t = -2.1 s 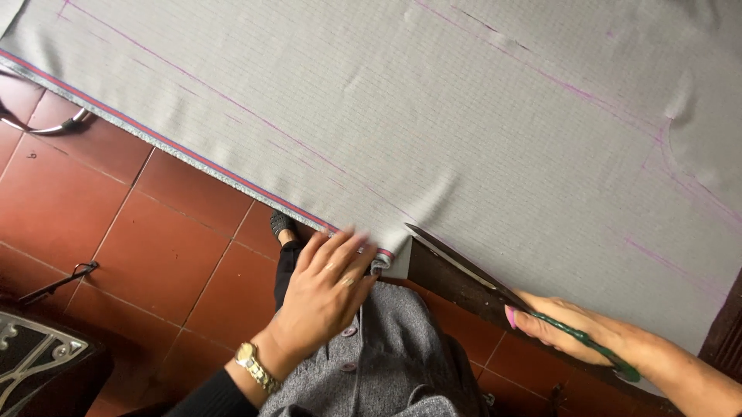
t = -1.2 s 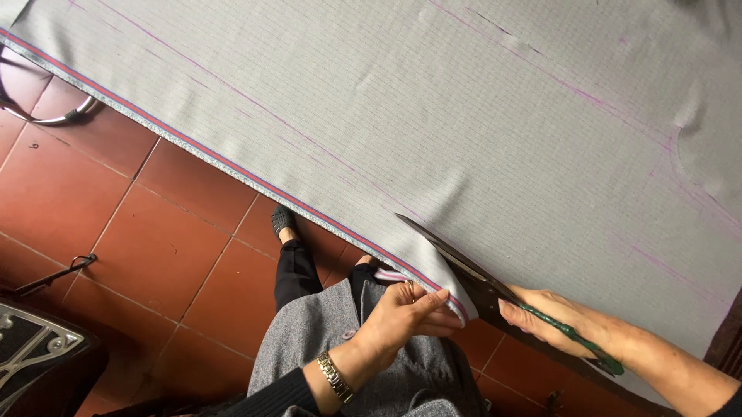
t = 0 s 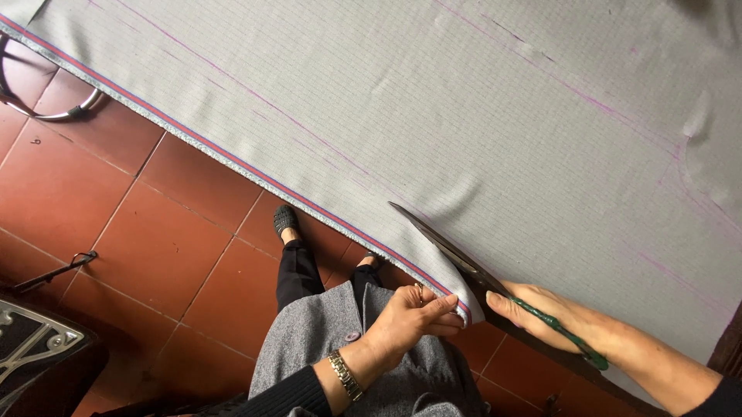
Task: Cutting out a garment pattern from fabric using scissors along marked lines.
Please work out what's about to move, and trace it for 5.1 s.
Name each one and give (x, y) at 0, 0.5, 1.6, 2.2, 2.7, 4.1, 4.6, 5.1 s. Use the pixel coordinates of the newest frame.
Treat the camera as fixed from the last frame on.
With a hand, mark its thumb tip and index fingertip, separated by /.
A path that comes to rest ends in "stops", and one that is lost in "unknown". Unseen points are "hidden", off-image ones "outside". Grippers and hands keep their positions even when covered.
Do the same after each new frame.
green-handled tailor's scissors: (488, 283) (480, 276) (460, 259) (435, 237) (425, 228) (398, 206) (357, 178) (354, 177)
grey fabric strip with pink-striped edge: (429, 266) (425, 263) (416, 258) (406, 250) (404, 246) (395, 238) (386, 235) (350, 223)
right hand: (489, 300)/(501, 318) (481, 293)/(506, 311) (452, 270)/(478, 296) (429, 252)/(461, 273) (418, 244)/(445, 267) (388, 218)/(419, 235) (345, 191)/(380, 206) (342, 192)/(384, 203)

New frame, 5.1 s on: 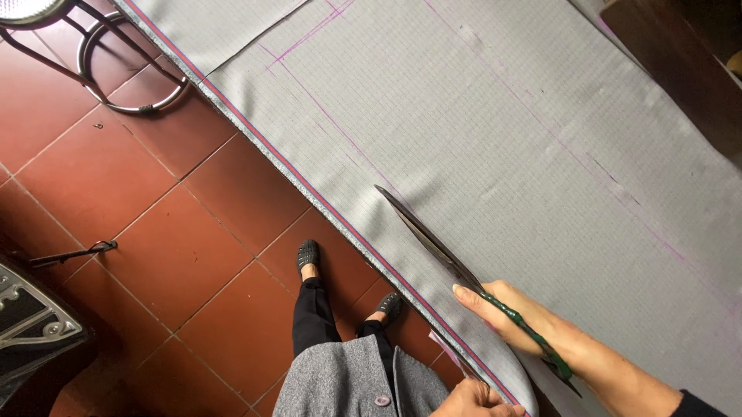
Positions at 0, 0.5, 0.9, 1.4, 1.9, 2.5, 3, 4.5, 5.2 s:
green-handled tailor's scissors: (468, 279) (463, 277) (449, 270) (450, 266) (445, 258) (447, 258) (425, 232) (397, 196) (381, 188)
grey fabric strip with pink-striped edge: (447, 316) (431, 304) (340, 188) (352, 198) (349, 206) (348, 202) (342, 194) (307, 164) (298, 168)
right hand: (455, 291)/(493, 311) (454, 290)/(465, 306) (446, 282)/(473, 304) (448, 281)/(452, 303) (439, 270)/(464, 289) (444, 275)/(447, 291) (419, 245)/(448, 264) (391, 210)/(413, 232) (370, 199)/(405, 212)

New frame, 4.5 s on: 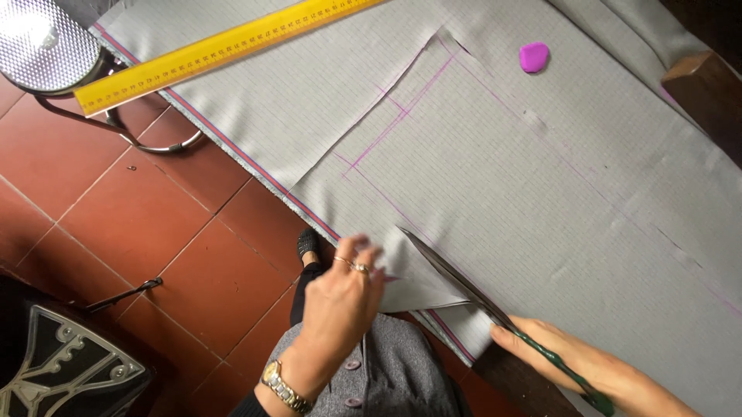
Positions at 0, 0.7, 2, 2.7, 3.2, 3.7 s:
green-handled tailor's scissors: (492, 310) (468, 292) (432, 253) (424, 246) (405, 234) (416, 239)
grey fabric strip with pink-striped edge: (410, 293) (393, 286) (384, 278) (371, 267) stops
left hand: (381, 267)/(377, 252) (362, 260)/(342, 219) (359, 252)/(336, 212) (336, 224)/(319, 186) (347, 229)/(290, 160) (348, 231)/(294, 161)
right hand: (490, 330)/(513, 349) (459, 305)/(495, 319) (421, 266)/(449, 284) (414, 259)/(439, 280) (394, 248)/(425, 262) (403, 251)/(443, 264)

